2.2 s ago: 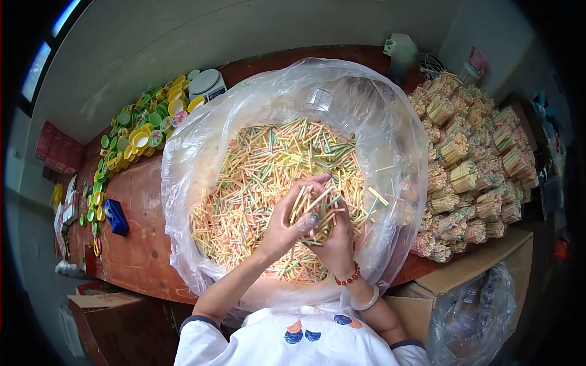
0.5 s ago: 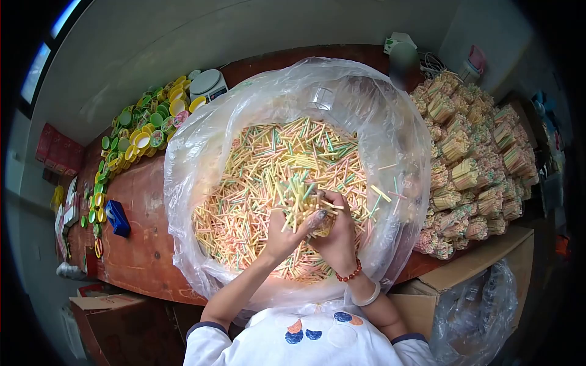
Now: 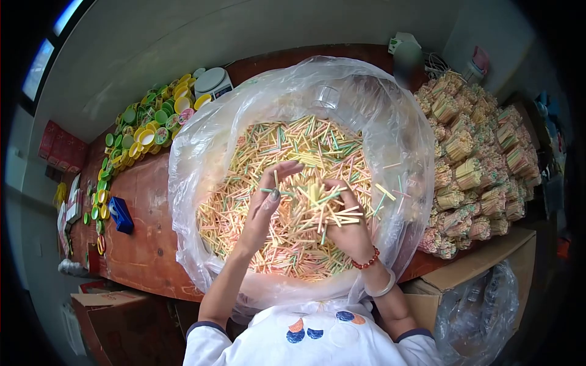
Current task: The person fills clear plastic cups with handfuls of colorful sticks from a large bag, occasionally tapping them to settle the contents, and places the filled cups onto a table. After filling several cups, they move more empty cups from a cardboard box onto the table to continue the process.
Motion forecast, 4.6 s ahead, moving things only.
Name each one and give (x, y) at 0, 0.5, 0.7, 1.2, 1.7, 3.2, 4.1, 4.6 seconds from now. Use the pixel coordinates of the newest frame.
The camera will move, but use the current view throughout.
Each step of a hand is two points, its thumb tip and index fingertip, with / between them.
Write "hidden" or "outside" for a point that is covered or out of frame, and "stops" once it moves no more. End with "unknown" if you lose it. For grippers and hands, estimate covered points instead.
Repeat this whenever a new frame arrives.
clear plastic cup: (327, 212) (345, 197) (349, 195) (327, 222) (323, 215) (338, 226) (339, 233) (517, 190)
left hand: (283, 196)/(294, 164) (292, 221)/(311, 200) (288, 232)/(303, 210) (323, 213)/(310, 179) (324, 235)/(319, 184) (324, 245)/(332, 241) (330, 233)/(340, 217) (336, 224)/(339, 167)
right hand: (316, 217)/(323, 185) (328, 206)/(340, 173) (335, 204)/(347, 169) (306, 231)/(326, 198) (315, 218)/(325, 190) (316, 238)/(350, 205) (315, 243)/(344, 208) (513, 183)/(526, 184)

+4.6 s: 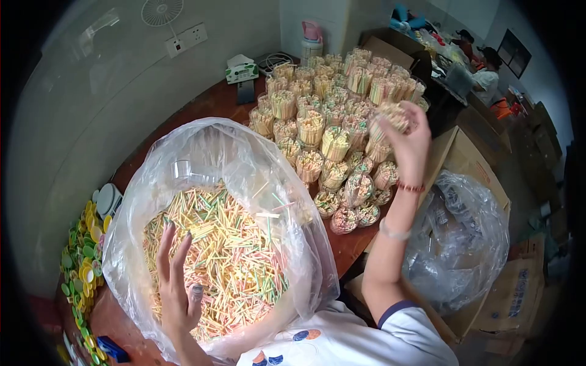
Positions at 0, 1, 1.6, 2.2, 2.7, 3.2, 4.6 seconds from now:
clear plastic cup: hidden hidden (233, 254) (229, 272) (227, 273) (226, 253) (228, 269)
left hand: (200, 282)/(187, 237) (199, 304)/(182, 265) (202, 283)/(192, 267) (191, 262)/(188, 247) (209, 264)/(201, 259) (220, 305)/(184, 258) (212, 273)/(197, 254)
right hand: (377, 121)/(397, 107) (203, 190)/(206, 159) (233, 271)/(224, 234) (234, 290)/(223, 257) (219, 291)/(212, 253) (217, 265)/(212, 235) (219, 282)/(213, 252)

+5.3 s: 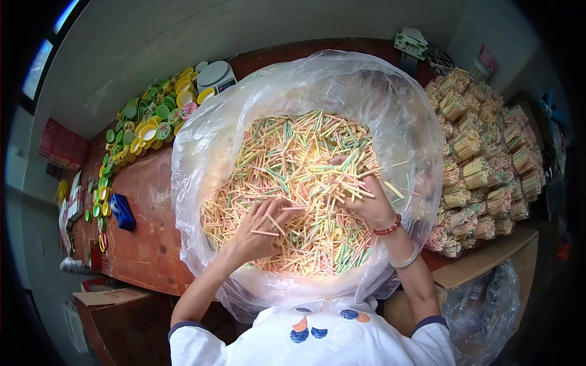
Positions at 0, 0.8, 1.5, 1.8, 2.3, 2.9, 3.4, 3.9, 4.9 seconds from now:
clear plastic cup: (343, 188) (335, 195) (324, 216) (318, 210) (329, 209) (329, 215) (325, 219) (332, 220) (322, 226)
left hand: (277, 240)/(300, 209) (283, 211)/(287, 193) (315, 199)/(306, 165) (300, 188)/(309, 167) (309, 218)/(320, 204) (312, 225)/(316, 197) (289, 208)/(291, 199) (310, 224)/(323, 208) (295, 235)/(302, 219)
right hand: (330, 198)/(333, 162) (324, 209)/(336, 169) (307, 228)/(323, 188) (300, 223)/(319, 189) (313, 222)/(335, 187) (311, 225)/(336, 193) (305, 229)/(334, 198) (311, 229)/(340, 198) (306, 231)/(332, 203)

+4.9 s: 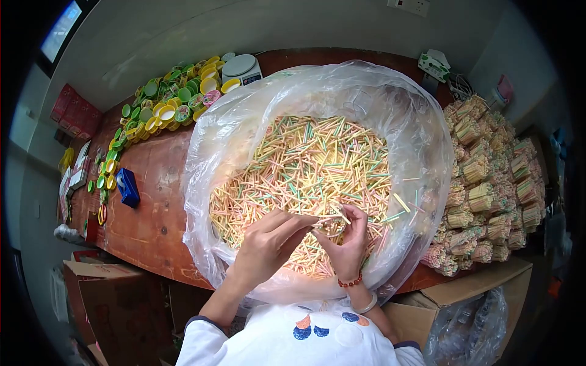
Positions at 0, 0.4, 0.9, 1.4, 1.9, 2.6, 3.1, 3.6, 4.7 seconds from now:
clear plastic cup: (331, 228) (333, 229) (328, 228) (331, 229) (330, 232) (474, 196) (522, 138) (514, 145) hidden
clear plastic box liner: (465, 329) (465, 329) (465, 329) (465, 329) (465, 329) (465, 329) (465, 329) (465, 329) (452, 338)
left hand: (307, 232)/(317, 217) (330, 229)/(339, 208) (310, 226)/(317, 215) (317, 233)/(315, 227) (325, 251)/(333, 225) (332, 221)/(336, 167) (269, 191)/(270, 158) (217, 173)/(207, 146) (415, 329)/(429, 331)
right hand: (315, 230)/(344, 206) (314, 235)/(342, 208) (309, 238)/(338, 210) (312, 239)/(341, 210) (312, 243)/(343, 212) (458, 201)/(484, 180) (515, 128)/(527, 135) (514, 131)/(526, 138) (394, 355)/(393, 358)

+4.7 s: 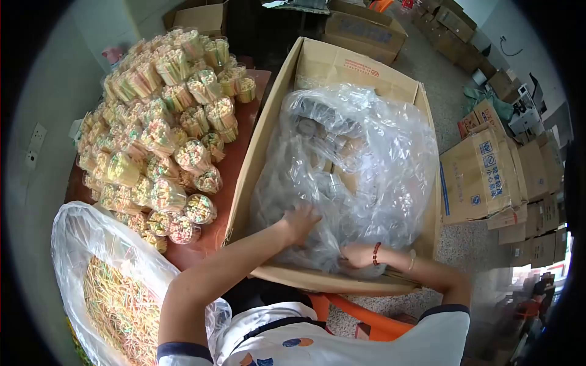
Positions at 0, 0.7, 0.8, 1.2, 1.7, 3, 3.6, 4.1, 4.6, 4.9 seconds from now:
clear plastic cup: hidden hidden hidden hidden hidden (386, 143) (135, 295) (135, 332) (88, 288) (109, 262)
clear plastic cup: hidden hidden hidden hidden hidden hidden (148, 353) (146, 362) (137, 360) (137, 360)
clear plastic box liner: (343, 178) (346, 184) (345, 185) (347, 186) (345, 187) (329, 173) stops
left hand: (302, 238)/(317, 215) (337, 221)/(354, 207) (337, 221)/(352, 207) (337, 247)/(345, 233) (329, 228)/(346, 213) (330, 157)/(366, 134) (135, 347)/(119, 309) outside/(138, 358) (98, 336)/(82, 319) (98, 301)/(82, 278)
right hand: (335, 263)/(347, 258) (359, 243)/(355, 218) (357, 240)/(355, 217) (353, 241)/(348, 211) (354, 238)/(346, 210) (382, 166)/(378, 133) (149, 309)/(126, 285) (151, 341)/(125, 325) (95, 308)/(85, 285) (112, 276)/(102, 256)

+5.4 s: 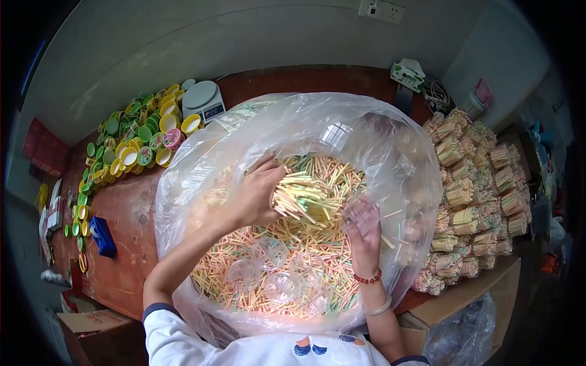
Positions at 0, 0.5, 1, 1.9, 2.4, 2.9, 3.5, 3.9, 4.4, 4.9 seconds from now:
clear plastic cup: (360, 215) (322, 216) (319, 216) (323, 200) (341, 200) (340, 231) (357, 240) (358, 242) (364, 246) (349, 237)
handful of colorful sticks: (300, 197) (298, 168) (303, 182) (320, 185) (342, 190) hidden hidden hidden hidden hidden
left hand: (280, 204)/(287, 172) (321, 196)/(323, 172) (317, 211)/(315, 178) (301, 180)/(309, 155) (327, 209)/(324, 161) (312, 203)/(313, 192) (342, 236)/(354, 220) (332, 229)/(346, 216) (361, 265)/(378, 241) (340, 228)/(343, 221)
right hand: (344, 222)/(360, 198) (300, 225)/(325, 190) (300, 224)/(317, 195) (307, 215)/(328, 170) (323, 211)/(368, 157) (323, 244)/(374, 194) (335, 249)/(399, 199) (336, 250)/(397, 207) (337, 255)/(401, 208) (334, 256)/(358, 214)

